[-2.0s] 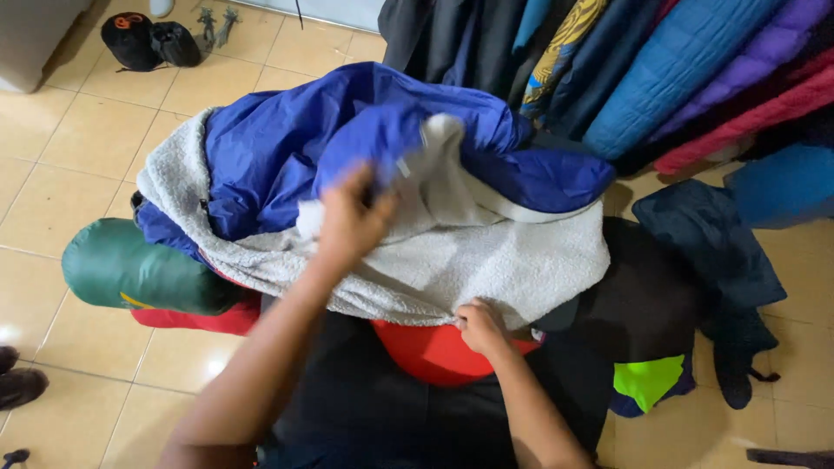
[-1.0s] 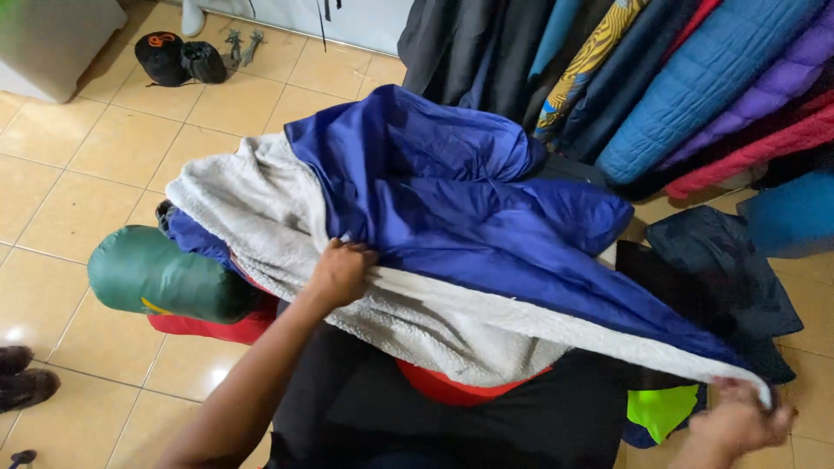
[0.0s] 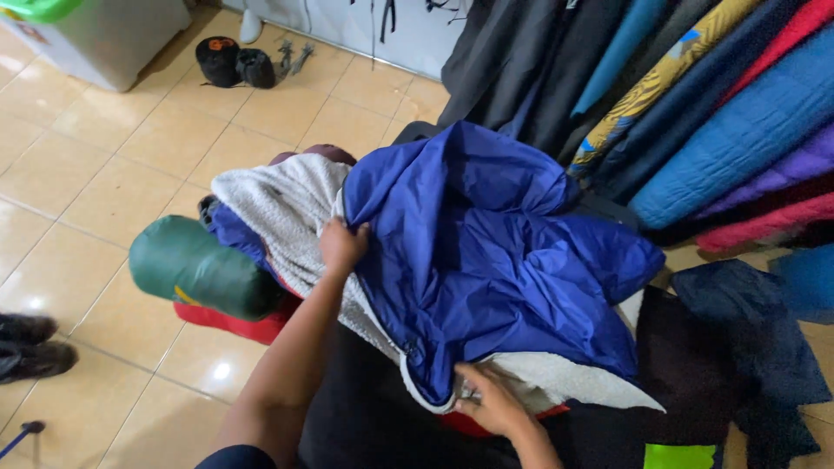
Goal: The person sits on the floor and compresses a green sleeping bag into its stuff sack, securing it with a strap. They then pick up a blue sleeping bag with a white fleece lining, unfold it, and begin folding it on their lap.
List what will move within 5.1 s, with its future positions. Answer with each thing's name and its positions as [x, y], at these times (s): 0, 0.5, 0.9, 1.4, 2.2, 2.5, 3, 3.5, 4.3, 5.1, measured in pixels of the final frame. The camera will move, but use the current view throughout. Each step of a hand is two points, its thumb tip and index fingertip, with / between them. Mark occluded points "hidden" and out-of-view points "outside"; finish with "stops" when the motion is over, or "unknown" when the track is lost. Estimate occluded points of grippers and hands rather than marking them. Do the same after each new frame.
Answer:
blue sleeping bag with white fleece lining: [450, 261] [429, 260] [418, 264] [422, 259] [426, 265] [438, 272] [439, 270] [440, 268] [442, 242] [427, 247]
left hand: [363, 227]/[342, 220] [210, 182]/[215, 189] [351, 279]/[346, 259] [456, 353]/[472, 328] [467, 408]/[460, 401] [400, 414]/[391, 400] [521, 335]/[527, 300] [409, 229]/[425, 226] [445, 418]/[457, 383] [410, 357]/[416, 342]
right hand: [462, 408]/[458, 372] [448, 371]/[458, 359] [470, 406]/[471, 368] [522, 378]/[532, 349] [552, 342]/[543, 346] [573, 336]/[579, 339] [541, 321]/[550, 317] [573, 335]/[580, 329] [486, 366]/[496, 336] [591, 346]/[592, 336]

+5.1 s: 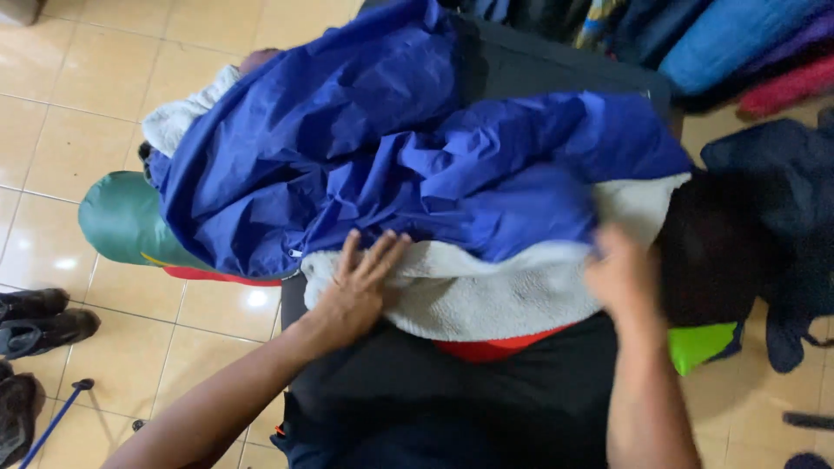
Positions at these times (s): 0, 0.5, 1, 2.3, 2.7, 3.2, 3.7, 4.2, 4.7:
blue sleeping bag with white fleece lining: [397, 176] [395, 147] [433, 180] [441, 158] [448, 171] [453, 183] [470, 183] [506, 215] [469, 224]
left hand: [392, 299]/[397, 282] [345, 141]/[334, 139] [393, 231]/[387, 183] [406, 218]/[408, 188] [433, 211]/[435, 187] [368, 234]/[365, 236] [427, 256]/[427, 243] [358, 213]/[360, 201] [457, 288]/[475, 279]
right hand: [596, 258]/[597, 247] [503, 283]/[507, 259] [795, 218]/[812, 198] [624, 259]/[622, 224] [688, 274]/[683, 249] [646, 282]/[688, 278] [480, 199]/[479, 182] [732, 321]/[738, 327] [555, 272]/[573, 238]

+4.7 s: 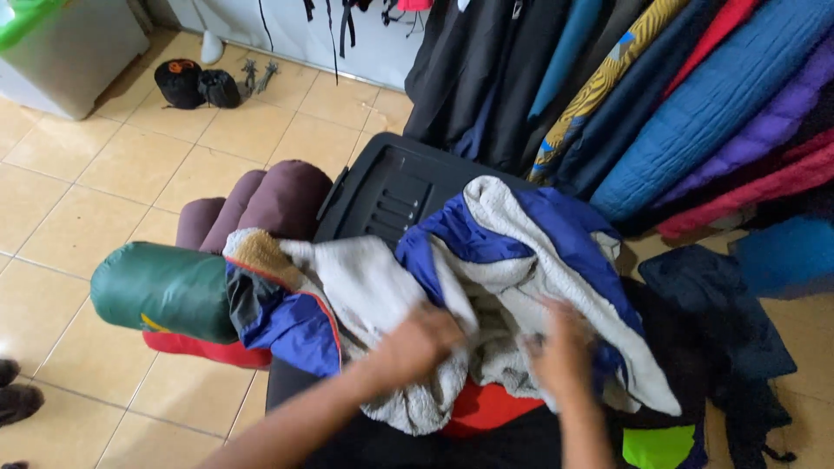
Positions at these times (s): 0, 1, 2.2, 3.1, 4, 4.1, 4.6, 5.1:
blue sleeping bag with white fleece lining: [456, 293] [445, 296] [511, 299] [507, 294] [411, 259] [427, 268] [417, 279] [423, 281]
left hand: [446, 346]/[462, 337] [460, 372]/[475, 355] [381, 293]/[385, 266] [414, 298]/[418, 288] [252, 218]/[218, 199] [361, 247]/[354, 224] [364, 300]/[360, 304] [440, 373]/[454, 339]
right hand: [529, 342]/[543, 311] [486, 312]/[500, 297] [683, 320]/[691, 313] [444, 342]/[436, 327] [514, 347]/[524, 322] [430, 382]/[441, 350] [566, 340]/[591, 317] [477, 367]/[486, 352]

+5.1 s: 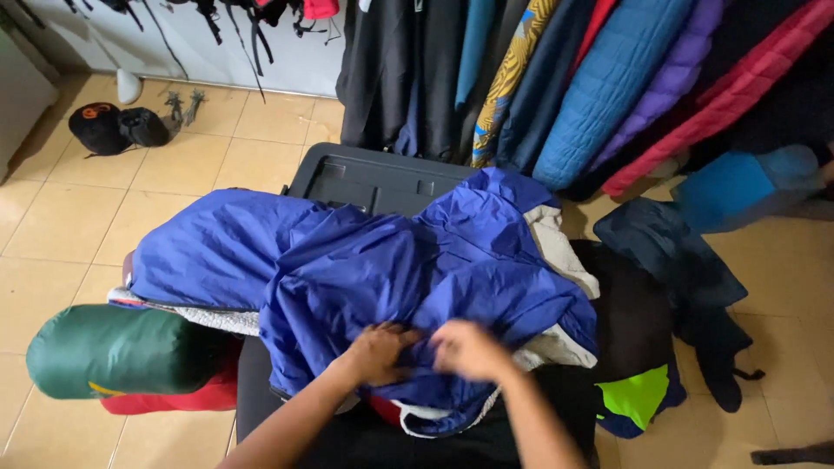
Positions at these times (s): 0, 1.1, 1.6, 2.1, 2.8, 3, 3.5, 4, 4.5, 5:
blue sleeping bag with white fleece lining: [378, 287] [380, 287] [383, 287] [359, 289] [367, 274] [358, 278] [359, 276] [351, 286] [356, 285] [354, 292]
left hand: [408, 374]/[417, 338] [380, 355]/[394, 347] [374, 315]/[394, 295] [280, 282]/[284, 258] [411, 264]/[411, 259] [397, 291]/[398, 284] [380, 268]/[369, 250] [405, 304]/[399, 297] [422, 338]/[409, 324] [393, 281]/[389, 270]
right hand: [444, 361]/[451, 345] [434, 339]/[432, 325] [485, 328]/[486, 321] [472, 272]/[478, 271] [674, 229]/[684, 224] [540, 264]/[553, 247] [445, 403]/[448, 392] [449, 333]/[444, 315] [426, 313]/[429, 291] [455, 328]/[469, 302]

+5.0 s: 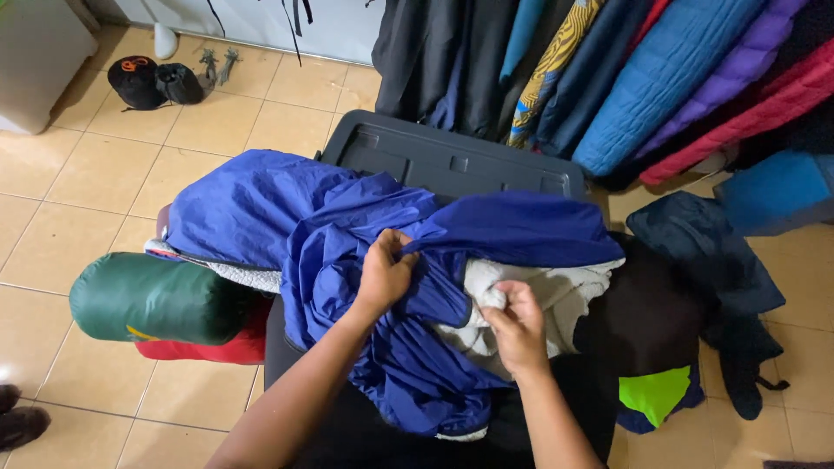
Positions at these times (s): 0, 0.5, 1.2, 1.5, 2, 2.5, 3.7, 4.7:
left hand: [418, 259]/[414, 248] [476, 280]/[454, 268] [360, 275]/[351, 297] [314, 304]/[322, 275] [405, 256]/[428, 244] [368, 222]/[379, 206] [410, 315]/[421, 268] [331, 237]/[326, 221]
right hand: [479, 312]/[496, 287] [459, 359]/[463, 331] [556, 244]/[593, 236] [540, 223]/[554, 210] [442, 316]/[445, 281] [508, 295]/[504, 290] [530, 323]/[548, 293] [543, 329]/[546, 318]

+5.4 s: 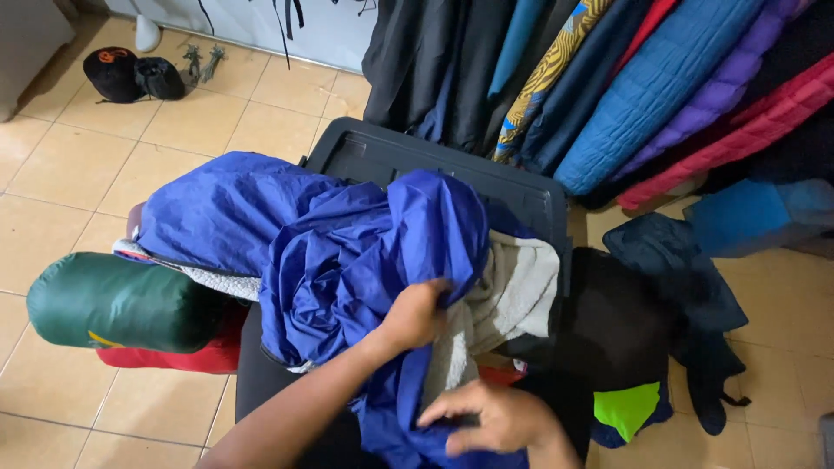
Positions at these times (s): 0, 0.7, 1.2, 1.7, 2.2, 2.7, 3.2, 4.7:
left hand: [439, 315]/[448, 287] [421, 302]/[411, 250] [390, 345]/[400, 311] [372, 255]/[366, 244] [448, 414]/[428, 390] [442, 349]/[450, 323] [415, 282]/[424, 270] [318, 191]/[322, 186]
right hand: [447, 435]/[431, 418] [411, 408]/[394, 375] [525, 294]/[544, 272] [591, 295]/[600, 270] [540, 274]/[597, 231] [477, 355]/[480, 329] [567, 283]/[596, 253] [501, 328]/[495, 326]

